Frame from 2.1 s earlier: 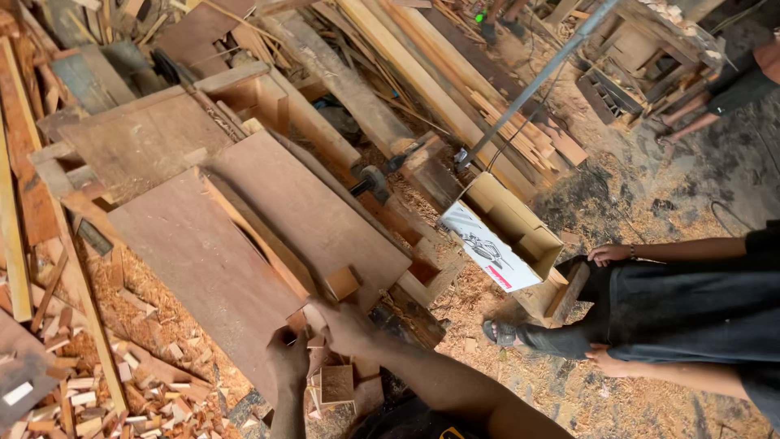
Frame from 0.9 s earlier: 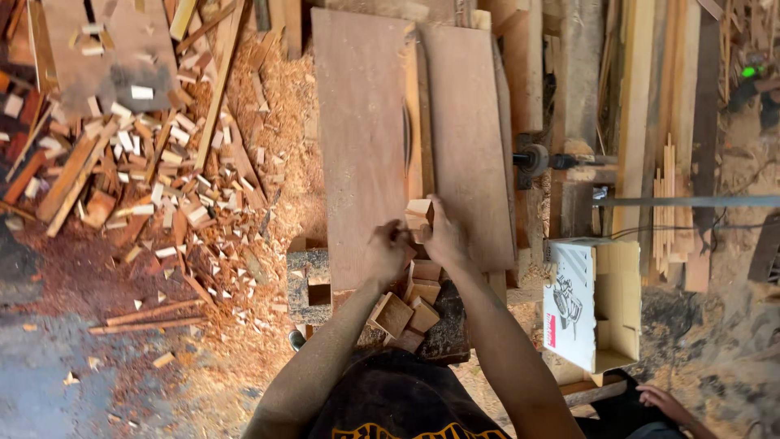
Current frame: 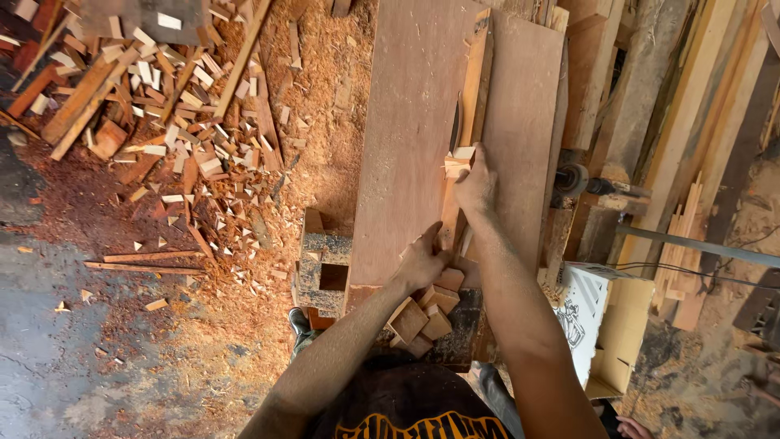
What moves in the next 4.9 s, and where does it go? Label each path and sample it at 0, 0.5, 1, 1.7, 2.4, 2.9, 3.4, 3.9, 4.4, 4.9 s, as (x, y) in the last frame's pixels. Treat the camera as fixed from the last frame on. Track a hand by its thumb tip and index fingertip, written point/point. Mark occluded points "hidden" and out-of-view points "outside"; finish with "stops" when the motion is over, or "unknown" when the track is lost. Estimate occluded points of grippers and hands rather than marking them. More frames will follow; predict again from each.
pale wooden block: (459, 163) (447, 240) (475, 264) (446, 271) (452, 201) (456, 162) (464, 249) hidden hidden hidden
reddish wooden block: hidden hidden hidden hidden hidden hidden hidden hidden (433, 269) (439, 253)
left hand: (446, 254)/(437, 223) (433, 241)/(425, 231) (445, 286)/(450, 286) (444, 258)/(450, 253) (448, 248)/(442, 206) (435, 249)/(431, 224) (424, 243)/(420, 228) (421, 279)/(422, 239) (422, 294)/(445, 251) (427, 254)/(424, 237)
right hand: (464, 172)/(480, 145) (449, 250)/(464, 222) (472, 267)/(498, 249) (458, 289)/(461, 246) (452, 215)/(470, 185) (460, 174)/(476, 146) (465, 269)/(482, 239) (624, 371)/(637, 375) (441, 284)/(444, 249) (444, 275)/(459, 233)

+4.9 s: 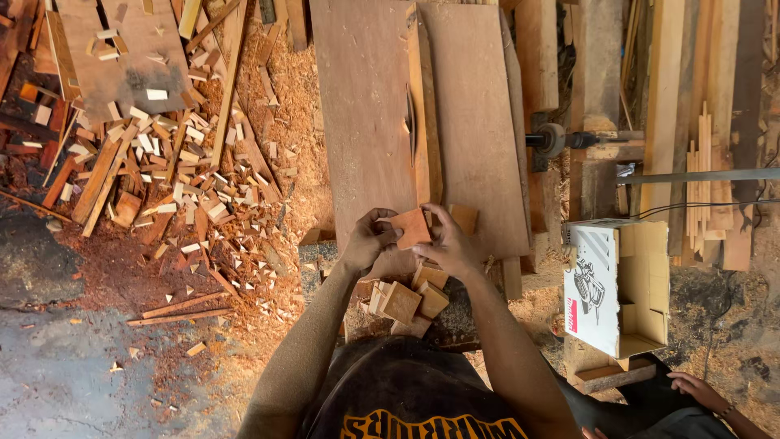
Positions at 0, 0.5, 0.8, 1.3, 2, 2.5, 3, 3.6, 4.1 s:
reddish wooden block: (411, 228) (418, 210) (417, 199) (413, 158) (413, 148) (426, 251) (432, 246) (428, 228) (422, 190)
brown wooden push block: hidden (402, 231) (417, 228) (409, 192) hidden hidden hidden (409, 223) (423, 221)
left hand: (400, 231)/(397, 216) (397, 217)/(389, 196) (419, 241)/(407, 206) (412, 211)/(392, 179) (365, 243)/(358, 228) (417, 253)/(408, 249) (407, 252)/(411, 251) (411, 230)/(404, 210) (418, 244)/(410, 203)
right hand: (417, 247)/(426, 205) (423, 227)/(432, 188) (421, 217)/(432, 178) (420, 172)/(429, 134) (421, 161)/(430, 129) (427, 271)/(440, 235) (429, 270)/(457, 246) (433, 245)/(437, 205) (427, 210)/(434, 170)

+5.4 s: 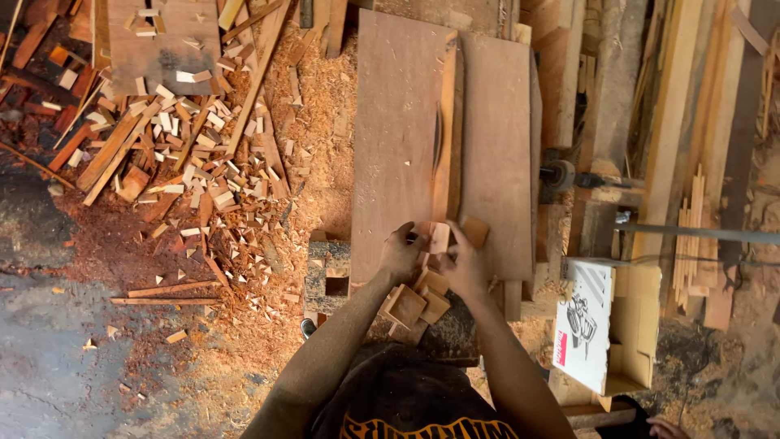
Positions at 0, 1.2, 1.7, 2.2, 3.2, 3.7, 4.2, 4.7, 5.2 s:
reddish wooden block: (439, 238) (441, 217) (436, 182) (440, 161) (440, 263) (434, 213) (438, 173) (442, 167) (428, 241)
brown wooden push block: hidden (416, 222) hidden hidden hidden hidden (433, 216) hidden hidden
left hand: (422, 238)/(413, 226) (420, 226)/(421, 217) (440, 221)/(429, 189) (430, 255)/(421, 229) (431, 256)/(441, 248) (431, 248)/(432, 223) (437, 228)/(433, 198) (394, 268)/(393, 254) (413, 233)/(418, 227)
right hand: (443, 259)/(451, 224) (444, 232)/(454, 197) (442, 193)/(452, 165) (441, 170)/(454, 140) (457, 278)/(457, 238) (437, 227)/(449, 194) (444, 181)/(455, 149) (448, 175)/(452, 144) (440, 259)/(448, 220)

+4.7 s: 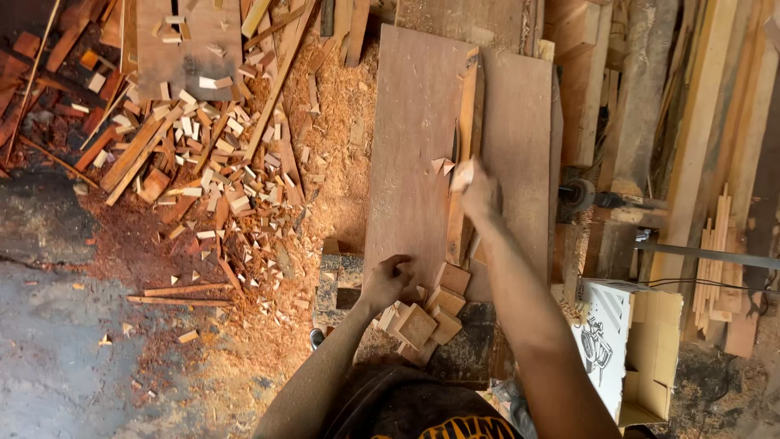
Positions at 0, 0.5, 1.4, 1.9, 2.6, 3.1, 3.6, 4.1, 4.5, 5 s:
reddish wooden block: (462, 176) (443, 252) (432, 298) hidden hidden hidden hidden hidden hidden hidden
tan square wooden block: (416, 326) (416, 326) (416, 326) (416, 326) (427, 320) (448, 288) (455, 236) (452, 225) (459, 193) (464, 166)
brown wooden push block: hidden hidden hidden hidden hidden hidden (449, 263) (449, 255) (455, 225) (421, 265)
left hand: (406, 276)/(406, 261) (428, 242)/(434, 237) (419, 285)/(424, 283) (407, 338)/(411, 296) (417, 343)/(426, 292) (440, 293)/(441, 283) (453, 273)/(442, 246) (450, 277)/(437, 239) (459, 242)/(442, 210) (431, 267)/(419, 248)
right hand: (467, 184)/(474, 153) (455, 272)/(466, 233) (455, 320)/(464, 286) (631, 368)/(622, 363) (428, 341)/(442, 307) (458, 312)/(465, 271) (458, 250)/(472, 215) (458, 245)/(469, 208) (465, 208)/(475, 171) (472, 180)/(483, 147)

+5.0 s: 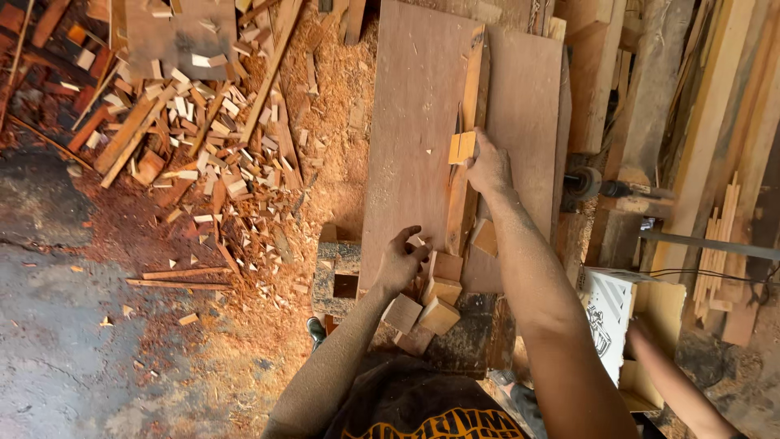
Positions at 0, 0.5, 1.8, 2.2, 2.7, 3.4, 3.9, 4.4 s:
tan square wooden block: (462, 148) (460, 252) (453, 222) (457, 180) (463, 156) (480, 280) (457, 292) (452, 226)
brown wooden push block: (417, 248) hidden hidden (451, 212) (417, 245) hidden hidden hidden
left hand: (426, 249)/(415, 231) (453, 254)/(445, 246) (450, 266)/(443, 225) (459, 229)/(444, 191) (423, 255)/(409, 229) (448, 268)/(442, 261) (445, 270)/(447, 272) (450, 261)/(447, 230)
right hand: (469, 162)/(481, 128) (460, 272)/(477, 238) (459, 240)/(466, 203) (463, 195)/(474, 161) (471, 167)/(477, 137) (473, 294)/(497, 270) (463, 306)/(470, 267) (456, 239)/(471, 206)

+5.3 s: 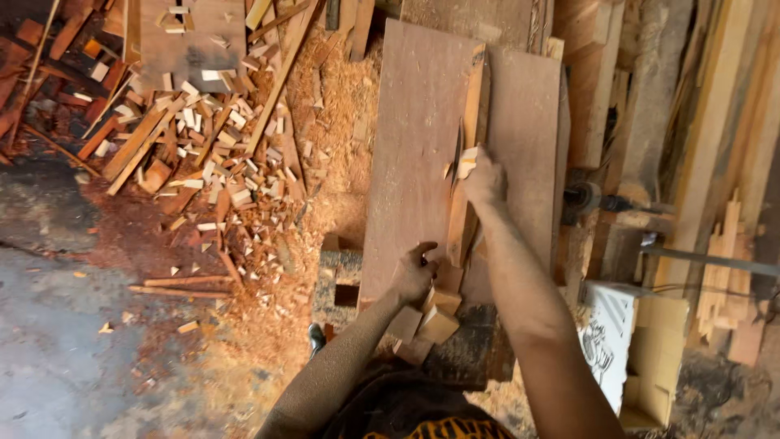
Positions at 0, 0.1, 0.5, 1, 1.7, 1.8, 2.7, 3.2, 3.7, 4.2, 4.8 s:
tan square wooden block: (468, 162) (466, 180) (449, 256) (453, 257) (452, 189) (454, 178) (531, 287) hidden hidden hidden hidden
tan square wooden block: (439, 324) (439, 324) (439, 324) (439, 324) (439, 324) (439, 324) (439, 324) (439, 324) (453, 315) (461, 291) (455, 252)
left hand: (435, 261)/(434, 243) (430, 258)/(429, 250) (438, 252)/(446, 248) (426, 251)/(424, 236) (456, 233)/(447, 198) (462, 237)/(446, 202) outside (447, 315)/(442, 285) (451, 322)/(448, 297) (458, 289)/(459, 280) (445, 260)/(443, 258)
right hand: (465, 170)/(478, 144) (473, 186)/(478, 158) (459, 277)/(474, 256) (459, 275)/(465, 241) (458, 200)/(468, 166) (460, 191)/(470, 158) (533, 299)/(552, 284) (521, 313)/(527, 306) (469, 326)/(471, 309) (480, 324)/(501, 281) (462, 277)/(483, 241)

